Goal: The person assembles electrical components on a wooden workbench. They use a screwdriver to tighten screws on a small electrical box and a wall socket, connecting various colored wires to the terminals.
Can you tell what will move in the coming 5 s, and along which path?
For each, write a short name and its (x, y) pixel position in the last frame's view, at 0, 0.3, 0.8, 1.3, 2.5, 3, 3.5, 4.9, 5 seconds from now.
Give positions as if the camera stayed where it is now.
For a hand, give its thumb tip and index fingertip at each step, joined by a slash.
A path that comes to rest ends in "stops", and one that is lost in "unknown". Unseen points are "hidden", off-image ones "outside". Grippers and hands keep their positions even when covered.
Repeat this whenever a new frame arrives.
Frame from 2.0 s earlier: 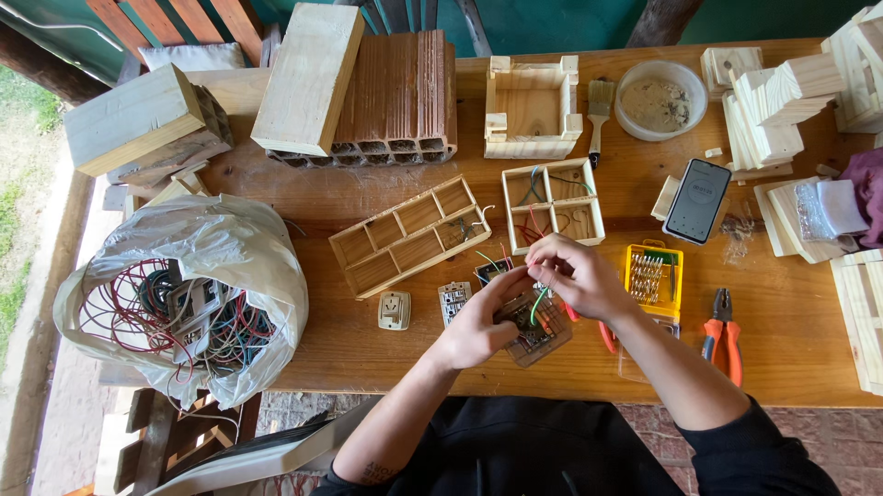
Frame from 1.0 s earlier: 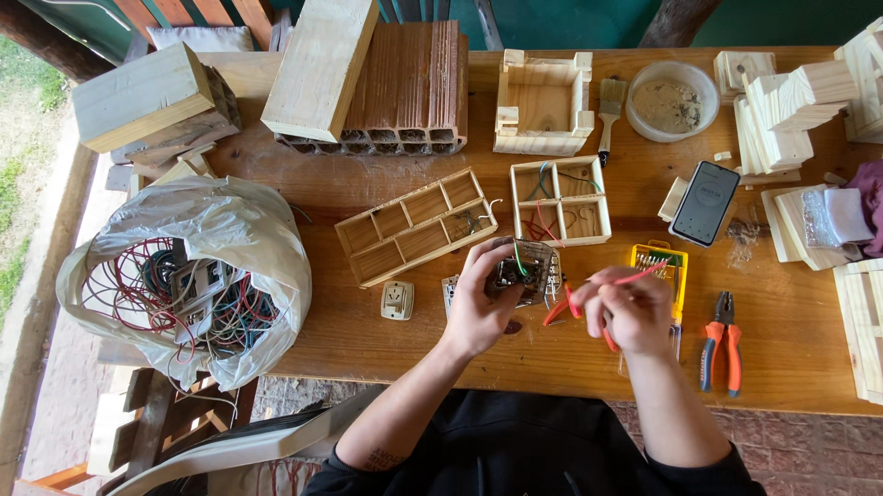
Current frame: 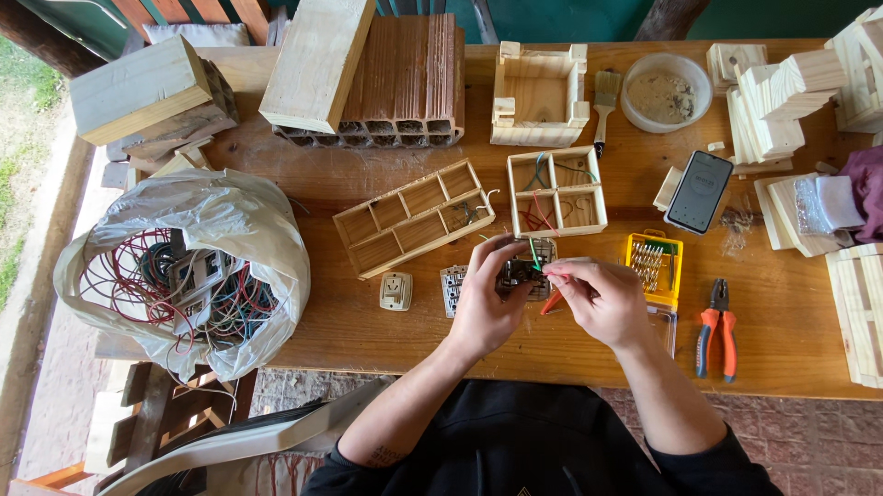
electrical socket with green wire: (524, 269) (526, 271) (526, 269) (527, 265) (526, 337) stops
short red wire: (564, 278) (565, 270) (570, 278) (578, 275) (590, 268) (593, 272) (596, 273) (585, 254) (586, 254)
left hand: (530, 285)/(524, 241) (535, 287)/(527, 245) (540, 283)/(530, 244) (540, 280)/(529, 248) (504, 282)/(516, 285) (561, 289)/(566, 297) (569, 304)/(570, 304) (559, 288)/(560, 287) (555, 288)/(556, 284)
right hand: (553, 271)/(552, 267) (553, 274)/(556, 269) (560, 268)/(556, 266) (561, 266)/(560, 261) (566, 273)/(571, 268) (565, 275)/(565, 267) (576, 276)/(583, 276) (565, 264)/(574, 262) (557, 265)/(569, 262)

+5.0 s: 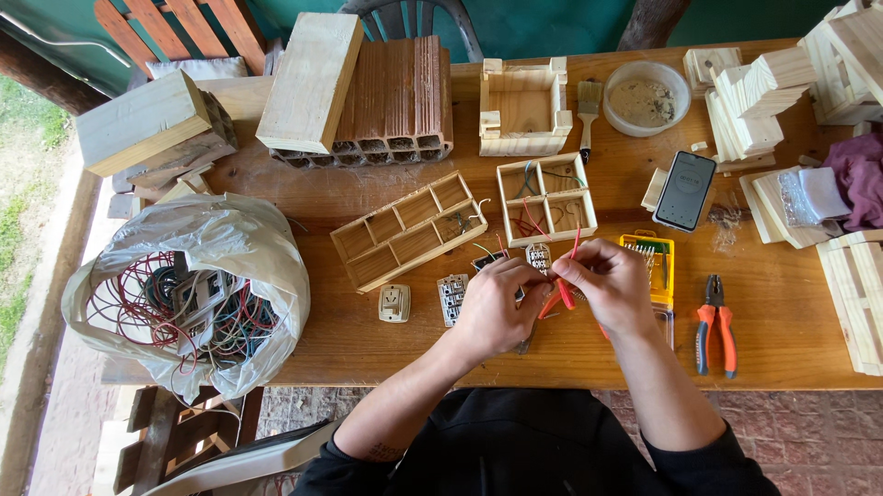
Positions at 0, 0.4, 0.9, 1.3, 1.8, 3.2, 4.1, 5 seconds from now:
electrical socket with green wire: (523, 342) (523, 342) (523, 342) (523, 342) (517, 333) (515, 280) (510, 267) (512, 266)
short red wire: (573, 254) (567, 255) (581, 265) (573, 264) (597, 266) (578, 263) (573, 261) (571, 254)
left hand: (545, 288)/(545, 285) (545, 285)/(550, 297) (549, 297)/(557, 297) (551, 302)/(561, 304) (513, 352)/(507, 341) (519, 299)/(505, 265) (520, 287)/(506, 254) (521, 282)/(508, 250)
right hand: (546, 267)/(558, 264) (545, 266)/(543, 257) (551, 273)/(562, 272) (558, 280)/(565, 277) (570, 285)/(583, 284) (549, 276)/(549, 269) (543, 274)/(545, 267) (541, 265)/(542, 260)

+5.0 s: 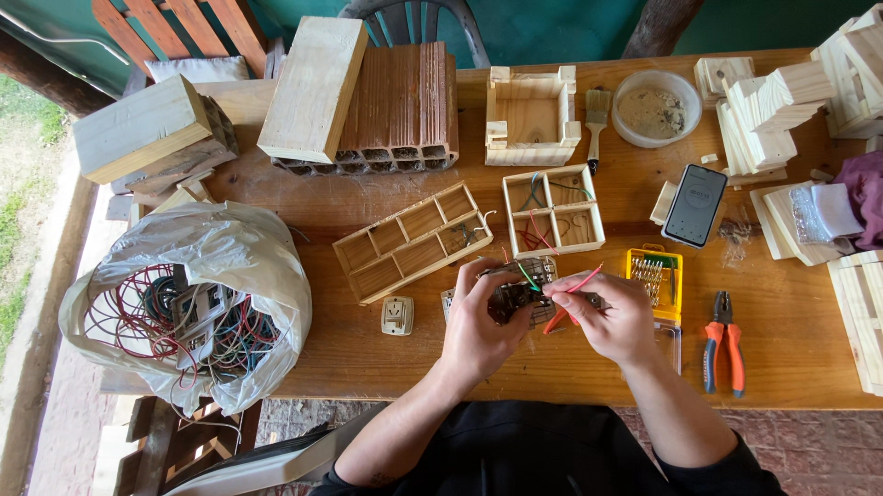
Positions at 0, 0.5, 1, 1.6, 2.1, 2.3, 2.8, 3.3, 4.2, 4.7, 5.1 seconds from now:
short red wire: (582, 282) (580, 281) (580, 280) (560, 286) (574, 282) (580, 287) (579, 290) (578, 294) (534, 285) (539, 292) (549, 290)
red-handled screwdriver: hidden hidden hidden hidden hidden hidden hidden hidden (570, 305) (615, 318) (597, 313)
right hand: (551, 293)/(553, 288) (552, 292)/(554, 287) (555, 291)/(555, 287) (552, 292)/(550, 287) (554, 289)/(559, 286) (555, 288)/(559, 283) (559, 292)/(564, 291) (556, 295)/(561, 298) (564, 317)/(575, 308) (617, 326)/(616, 314) (604, 320)/(604, 308)

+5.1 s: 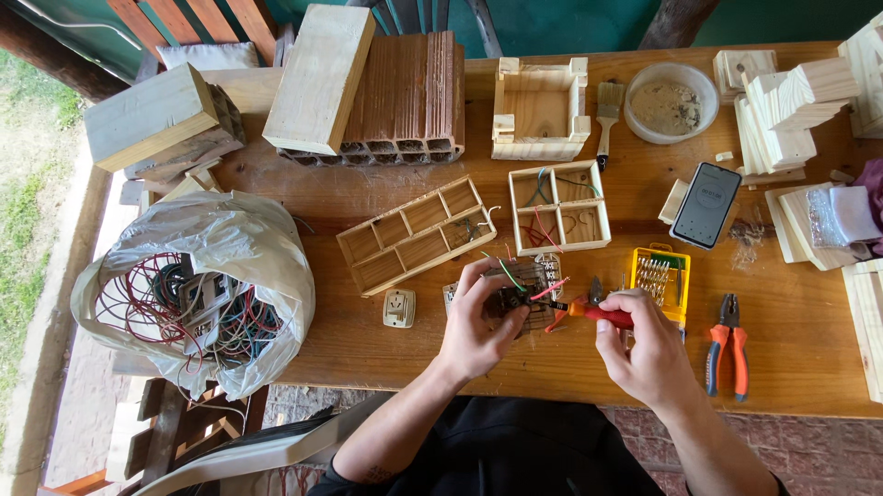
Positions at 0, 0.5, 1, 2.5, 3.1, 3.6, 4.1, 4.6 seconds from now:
electrical socket with green wire: (516, 295) (520, 297) (518, 292) (515, 299) (516, 306) (509, 297) (508, 305) (512, 323)
short red wire: (548, 289) (557, 307) (549, 289) (541, 298) (557, 317) (533, 281) (543, 300) (546, 336)
red-handled screwdriver: (596, 313) (586, 319) (592, 320) (578, 321) (589, 339) (570, 313) (564, 328) (584, 361)
left hand: (525, 310)/(514, 283) (528, 311)/(532, 287) (523, 304)/(519, 279) (526, 311)/(520, 287) (528, 319)/(527, 297) (517, 308)/(511, 283) (520, 314)/(517, 291) (523, 335)/(528, 312)
right hand: (604, 320)/(605, 308) (596, 332)/(593, 307) (588, 334)/(597, 308) (581, 323)/(581, 322) (587, 321)/(583, 361) (565, 320)/(570, 305) (567, 325)/(566, 357) (566, 339)/(576, 378)

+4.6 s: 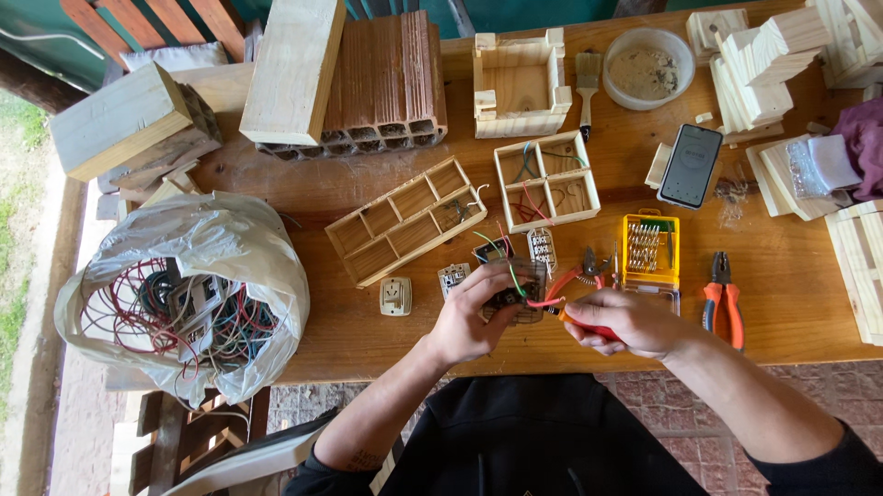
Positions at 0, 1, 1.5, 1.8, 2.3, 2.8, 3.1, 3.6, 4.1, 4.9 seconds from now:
electrical socket with green wire: (510, 292) (480, 264) (484, 245) (483, 236) (482, 228) (493, 222) (490, 235) (493, 239) (517, 241) (520, 249)
short red wire: (545, 302) (490, 243) (494, 231) (491, 223) (498, 222) (514, 205) (510, 209) (515, 217) (553, 246) (572, 241)
red-handled screwdriver: (585, 324) (565, 265) (566, 275) stops
short blue wire: (524, 163) (524, 163) (524, 163) (524, 163) (523, 154) (547, 188) (543, 234) (559, 256) (578, 289) (577, 295)
left hand: (522, 303)/(525, 279) (490, 278)/(477, 247) (489, 255)/(482, 229) (486, 243)/(480, 222) (489, 235)/(484, 215) (497, 231)/(493, 206) (499, 252)/(487, 215) (495, 253)/(488, 219) (522, 269)/(490, 218) (532, 275)/(513, 231)
right hand: (565, 305)/(578, 343) (556, 276)/(564, 272) (572, 220)/(575, 225) (545, 172)/(548, 172) (531, 148)/(533, 145) (587, 196)/(589, 184) (552, 261)/(539, 256) (578, 250)/(577, 247) (548, 272)/(551, 273) (551, 264)/(548, 268)

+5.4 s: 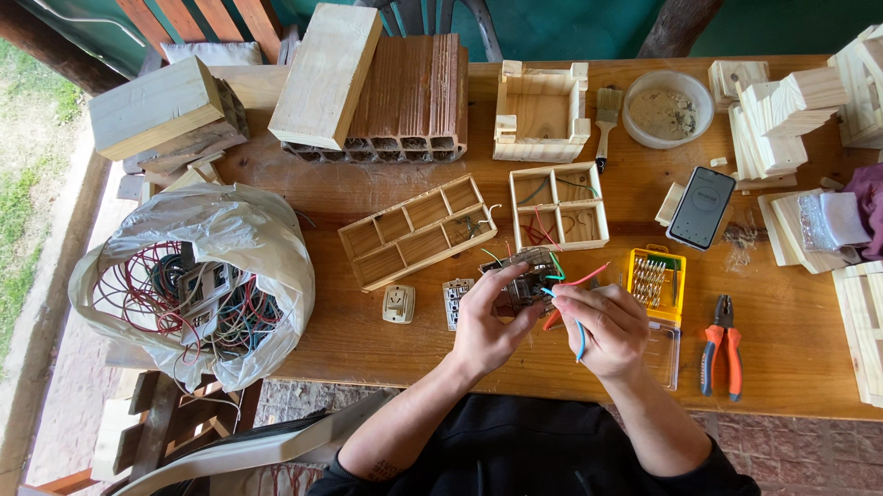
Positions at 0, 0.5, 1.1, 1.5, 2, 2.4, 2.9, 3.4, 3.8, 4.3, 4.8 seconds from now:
electrical socket with green wire: (528, 278) (527, 284) (530, 285) (534, 285) (529, 291) (527, 289) (537, 297) (539, 290) (543, 278) (531, 261) (537, 262)
short red wire: (586, 277) (594, 287) (587, 278) (594, 281) (596, 275) (553, 255) (552, 256) (517, 260) (513, 249) (502, 233) (515, 238)
red-handled screwdriver: (570, 303) (570, 303) (570, 303) (570, 303) (570, 303) (570, 303) (570, 301) (570, 300) (570, 298) (623, 270) (582, 291)
short blue wire: (579, 333) (580, 344) (565, 337) (558, 340) (524, 283) (499, 268) (510, 287) (503, 309) (507, 305) (504, 290) (526, 292)
left hand: (540, 307)/(525, 263) (539, 315)/(523, 274) (539, 313)/(527, 272) (547, 315)/(529, 277) (549, 317)/(533, 284) (541, 299)/(519, 272) (547, 308)/(513, 257) (540, 300)/(535, 267) (538, 300)/(532, 258) (528, 282)/(516, 243) (539, 286)/(523, 246)
right hand: (557, 296)/(554, 302) (554, 305)/(547, 308) (549, 306)/(541, 302) (558, 306)/(546, 308) (548, 294)/(552, 283) (574, 292)/(591, 272) (568, 291)/(562, 277) (558, 283)/(565, 279) (556, 310)/(570, 292) (616, 273)/(613, 273) (573, 294)/(584, 291)

